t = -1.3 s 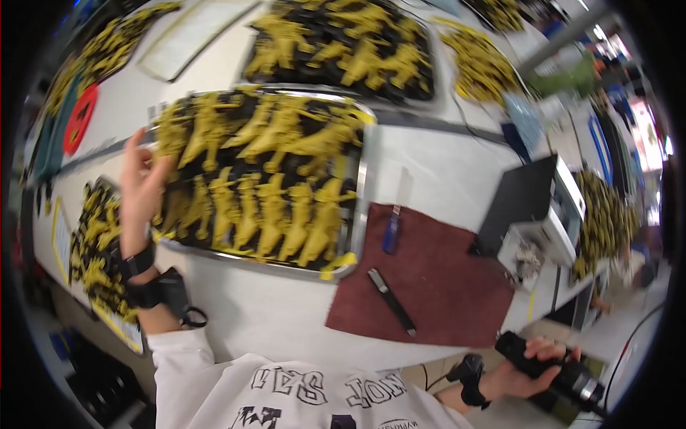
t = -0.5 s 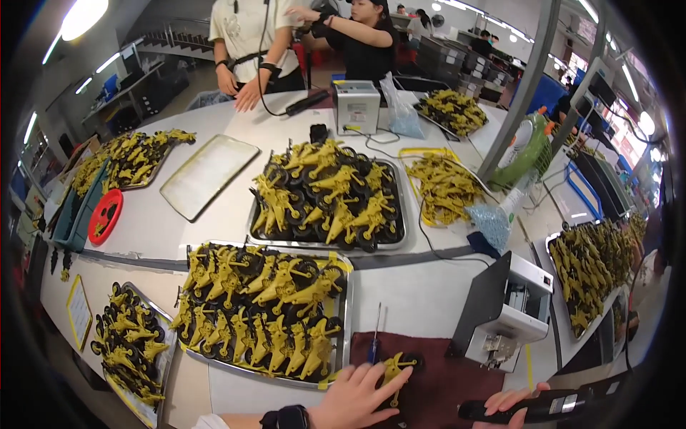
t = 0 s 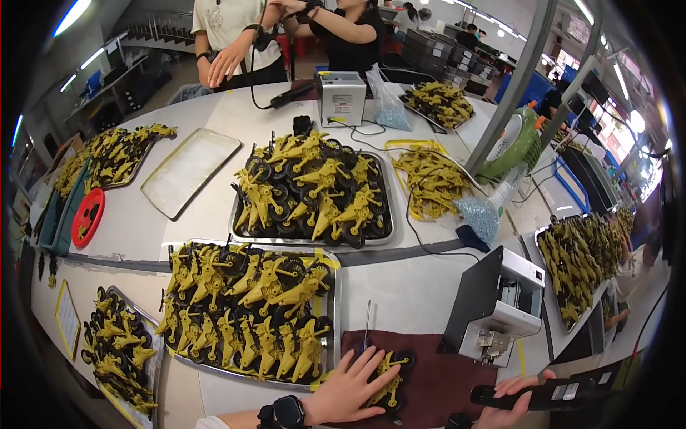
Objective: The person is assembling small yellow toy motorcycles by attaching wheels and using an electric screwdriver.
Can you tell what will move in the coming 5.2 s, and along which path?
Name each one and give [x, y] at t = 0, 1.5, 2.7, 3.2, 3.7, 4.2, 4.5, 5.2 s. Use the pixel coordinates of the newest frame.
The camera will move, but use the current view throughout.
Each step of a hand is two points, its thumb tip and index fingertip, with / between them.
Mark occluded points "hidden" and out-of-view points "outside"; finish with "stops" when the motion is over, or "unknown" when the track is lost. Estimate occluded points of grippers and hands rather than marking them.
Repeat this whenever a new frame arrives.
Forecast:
black electric screwdriver: [541, 395] [519, 393] [515, 393] [510, 378] [422, 358] stops
right hand: [533, 395]/[553, 367] [512, 386]/[506, 383] [501, 391]/[516, 368] [492, 379]/[507, 357] outside/[448, 411] unknown

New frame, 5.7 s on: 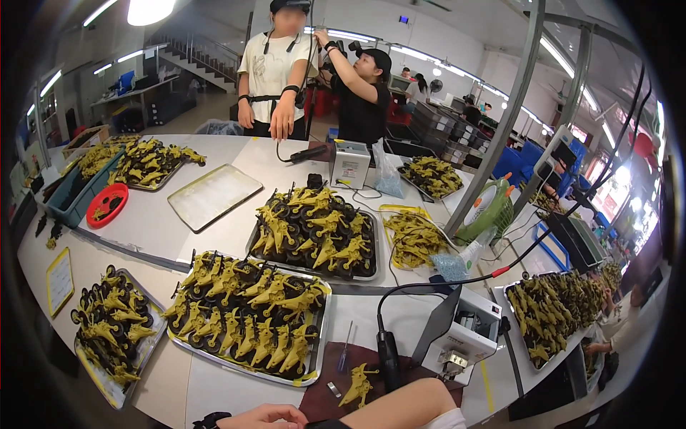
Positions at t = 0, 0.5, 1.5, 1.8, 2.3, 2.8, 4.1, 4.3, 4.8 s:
black electric screwdriver: [390, 363] [390, 363] [386, 360] [380, 362] [419, 365] [458, 388] [503, 347] [504, 349] [429, 372]
left hand: [302, 426]/[308, 424] [330, 423]/[334, 419] [336, 428]/[341, 426] [334, 427]/[339, 425] outside/[338, 428] [339, 425]/[346, 419] [359, 417]/[370, 376] [353, 422]/[363, 379] [356, 418]/[361, 385]

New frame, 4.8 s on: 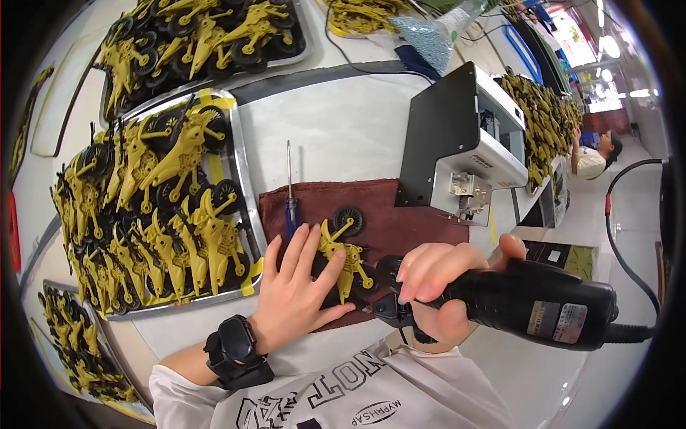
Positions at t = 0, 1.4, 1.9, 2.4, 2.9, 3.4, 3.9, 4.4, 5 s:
black electric screwdriver: [504, 299] [551, 280] [473, 269] [455, 289] [568, 218] [511, 248] [480, 207] [571, 271] [501, 334]
left hand: [349, 305]/[339, 253] [346, 303]/[348, 260] [347, 303]/[348, 267] stops
right hand: [439, 317]/[517, 222] [536, 294]/[580, 225] [380, 279]/[455, 199] [348, 275]/[403, 208] [563, 191]/[584, 175] [455, 243]/[519, 168] [392, 195]/[439, 154] [592, 269]/[613, 221] [461, 364]/[544, 291]

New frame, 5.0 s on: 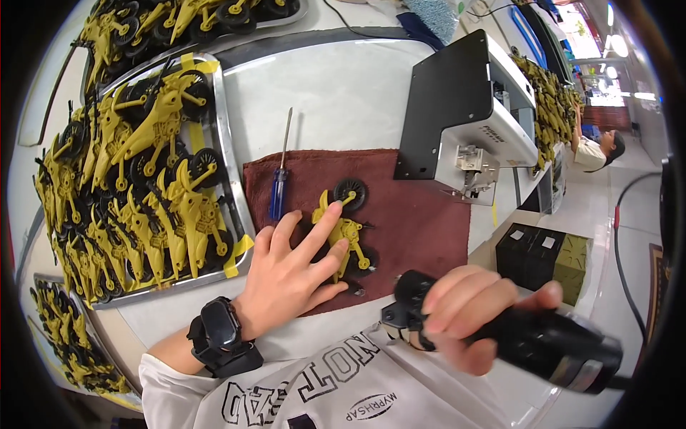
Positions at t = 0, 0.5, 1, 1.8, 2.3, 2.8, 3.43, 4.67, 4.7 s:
black electric screwdriver: [512, 330] [452, 362] [529, 325] [490, 331] [485, 329] [479, 315] [482, 288] [513, 289] [513, 289]
yellow toy motorcycle: [341, 231] [342, 229] [343, 230] [343, 230] [342, 230] [343, 232] [303, 281] hidden hidden
left hand: [334, 283]/[339, 250] [332, 286]/[343, 248] [337, 287]/[343, 250] [336, 284]/[343, 246] [336, 285]/[342, 247] [338, 287]/[357, 244] [311, 322]/[288, 277] [52, 200]/[24, 180] [49, 205]/[21, 187]
right hand: [467, 361]/[560, 284] [360, 342]/[446, 312] [520, 342]/[593, 286] [438, 342]/[531, 288] [445, 349]/[526, 282] [426, 318]/[480, 272] [548, 310]/[536, 298] [511, 288]/[545, 246] [510, 287]/[544, 246]

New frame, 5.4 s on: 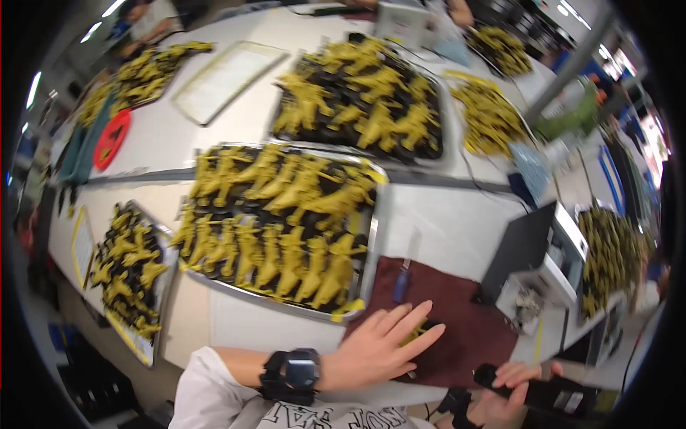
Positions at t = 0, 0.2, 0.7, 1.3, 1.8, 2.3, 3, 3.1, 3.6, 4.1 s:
black electric screwdriver: [541, 391] [550, 389] [595, 331] [512, 385] [509, 358] [505, 349] [578, 348] [553, 371] [475, 385] [478, 390]
yellow toy motorcycle: [414, 336] [404, 340] [407, 327] [413, 326] [420, 324] stops
left hand: [411, 365]/[442, 327] [391, 375]/[420, 329] [403, 366]/[416, 316] [394, 360]/[420, 314] [401, 361]/[423, 316] [404, 363]/[425, 318] [402, 360]/[424, 318] [403, 362]/[428, 320] [400, 361]/[424, 322] [394, 358]/[427, 325]
right hand: [529, 388]/[558, 355] [541, 384]/[575, 357] [587, 304]/[618, 293] [476, 389]/[558, 355] [467, 369]/[534, 328] [452, 349]/[512, 319] [580, 323]/[612, 310] [555, 363]/[595, 332] [412, 381]/[489, 361] [420, 386]/[481, 361]

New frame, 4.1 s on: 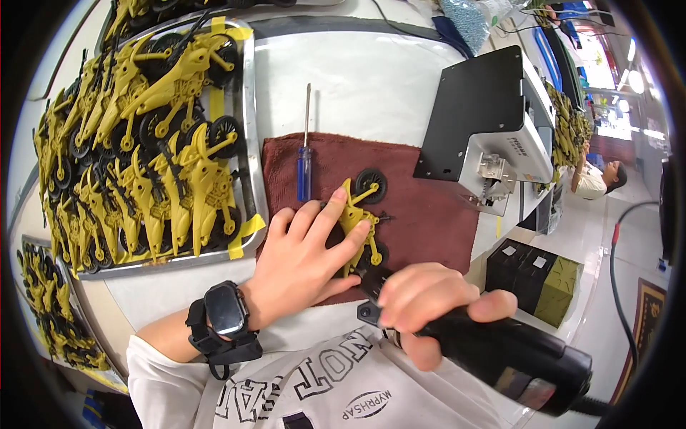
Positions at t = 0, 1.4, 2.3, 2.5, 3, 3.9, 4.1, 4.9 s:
black electric screwdriver: [488, 343] [496, 320] [605, 273] [595, 216] [544, 320] [532, 241] [531, 239] [572, 276]
yellow toy motorcycle: [358, 221] [362, 237] [356, 244] stops
left hand: [341, 276]/[371, 227] [348, 290]/[354, 261] [350, 295]/[366, 251] [349, 298]/[367, 254] [353, 296]/[372, 252] stops
right hand: [394, 340]/[486, 303] [391, 306]/[490, 241] [605, 243]/[625, 230] [575, 181]/[599, 174] [504, 318]/[580, 258] [483, 222]/[541, 173] [457, 219]/[533, 181] [573, 253]/[604, 227]

